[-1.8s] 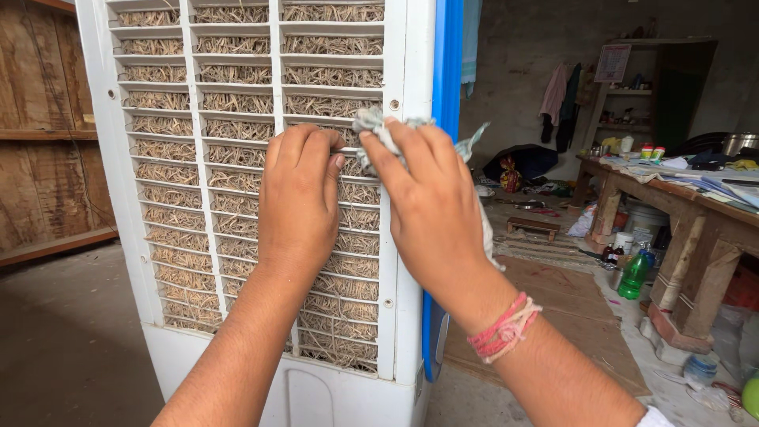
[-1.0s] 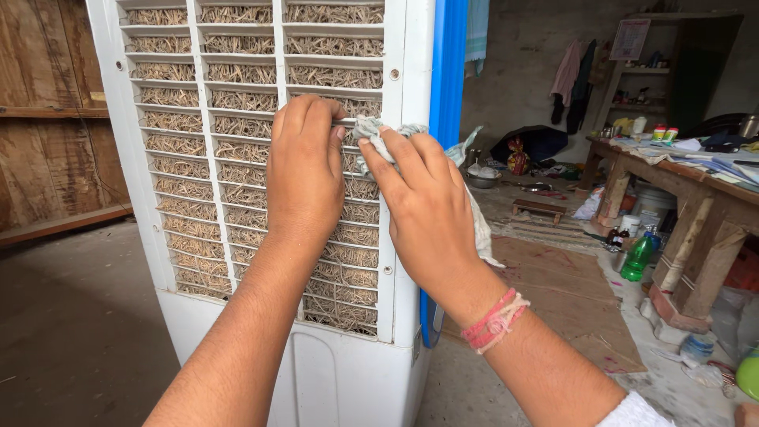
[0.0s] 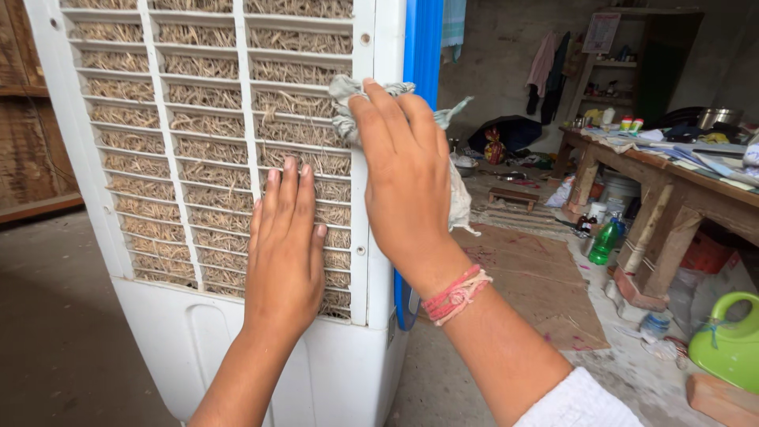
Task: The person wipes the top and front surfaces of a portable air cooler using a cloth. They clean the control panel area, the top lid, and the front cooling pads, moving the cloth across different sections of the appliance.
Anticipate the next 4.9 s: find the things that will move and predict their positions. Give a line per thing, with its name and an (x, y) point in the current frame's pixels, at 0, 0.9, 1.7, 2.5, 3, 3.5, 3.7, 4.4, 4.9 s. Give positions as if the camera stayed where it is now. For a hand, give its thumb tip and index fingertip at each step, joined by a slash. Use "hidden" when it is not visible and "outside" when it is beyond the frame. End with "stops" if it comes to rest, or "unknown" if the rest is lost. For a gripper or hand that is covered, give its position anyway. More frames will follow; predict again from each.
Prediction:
pale gray-green cloth rag: (379, 107) (375, 152) (374, 193) (374, 265) (330, 340) (319, 336) (374, 315) (348, 310) (354, 308)
left hand: (318, 225)/(304, 168) (320, 242)/(307, 185) (313, 243)/(312, 187) (309, 254)/(309, 198) (306, 319)/(295, 291) (309, 338)/(291, 313) (388, 331)/(366, 299) (356, 328)/(339, 296) (357, 325)/(350, 295)
right hand: (380, 145)/(360, 100) (379, 193)/(357, 152) (388, 223)/(368, 189) (387, 290)/(362, 261) (353, 368)/(346, 336) (400, 317)/(387, 307) (420, 281)/(420, 248) (409, 284)/(424, 239) (412, 284)/(425, 241)

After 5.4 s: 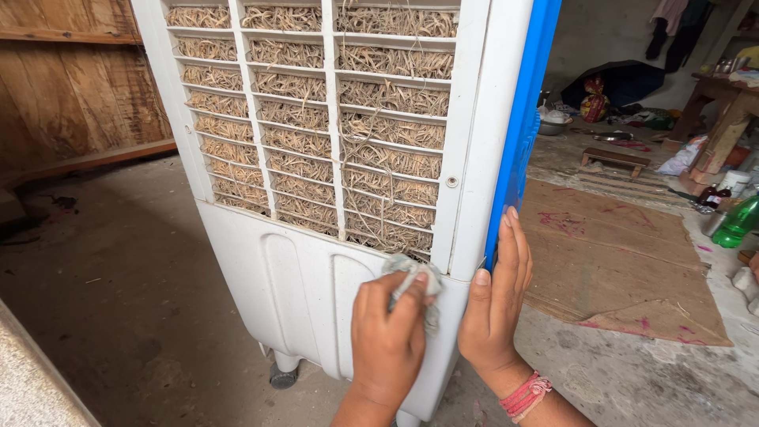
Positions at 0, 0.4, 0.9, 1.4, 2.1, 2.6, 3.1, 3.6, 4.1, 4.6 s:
pale gray-green cloth rag: (417, 285) (408, 292) (397, 288) (434, 289) (437, 285) (422, 278) (382, 270) (404, 282) (405, 286) (420, 297)
left hand: (418, 302)/(419, 276) (417, 290)/(406, 278) (395, 288)/(391, 270) (447, 299)/(434, 277) (449, 286)/(424, 277) (423, 270)/(401, 268) (370, 251)/(355, 252) (400, 274)/(378, 265) (431, 292)/(386, 275) (431, 303)/(396, 288)
right hand: (485, 271)/(508, 219) (485, 271)/(508, 218) (484, 272)/(510, 218) (476, 276)/(489, 223) (477, 280)/(486, 230) (474, 278)/(483, 224) (473, 275)/(483, 225) (468, 282)/(483, 229) (455, 278)/(471, 225) (460, 288)/(473, 229)

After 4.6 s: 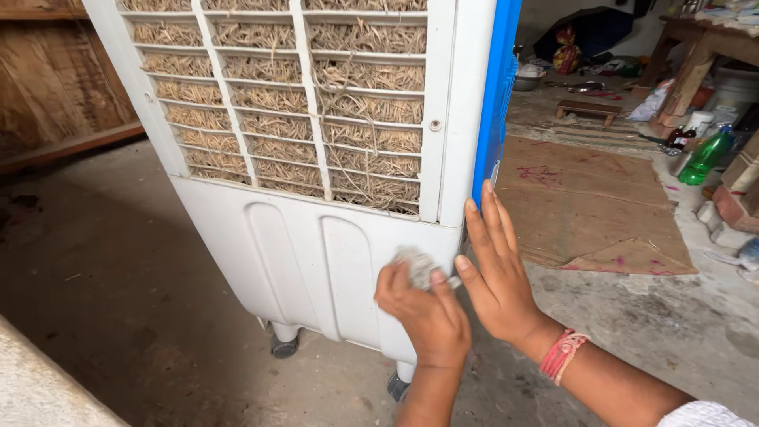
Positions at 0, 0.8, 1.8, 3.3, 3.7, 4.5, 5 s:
pale gray-green cloth rag: (421, 268) (437, 257) (409, 252) (394, 300) (409, 280) (404, 324) (388, 311)
left hand: (432, 273)/(398, 261) (444, 260)/(424, 249) (408, 246)/(386, 245) (387, 290)/(376, 296) (413, 270)/(390, 272) (371, 314)/(372, 317) (403, 311)/(359, 314)
right hand: (460, 257)/(470, 200) (486, 246)/(478, 205) (478, 256)/(471, 217) (472, 265)/(462, 229) (467, 272)/(466, 225) (447, 281)/(452, 232) (403, 262)/(427, 188)

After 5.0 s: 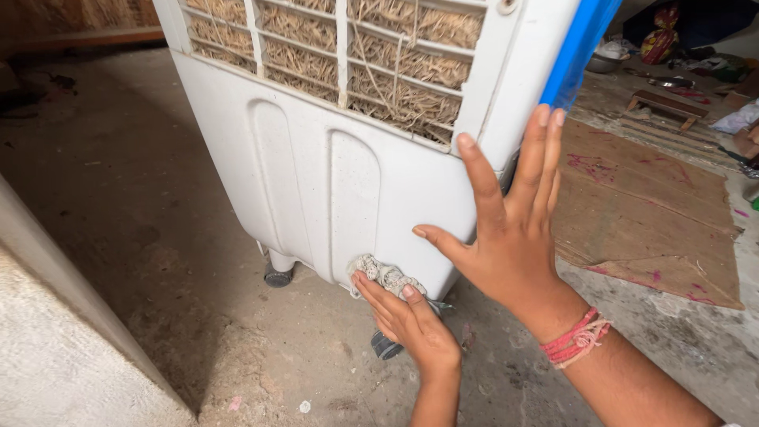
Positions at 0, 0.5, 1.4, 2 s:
pale gray-green cloth rag: (389, 280) (382, 283) (397, 318) (390, 324)
left hand: (405, 284)/(358, 276) (398, 286)/(362, 290) (396, 323)/(379, 327) (353, 304)/(382, 294)
right hand: (417, 228)/(467, 140) (421, 221)/(459, 143) (416, 217)/(445, 146) (416, 224)/(440, 162)

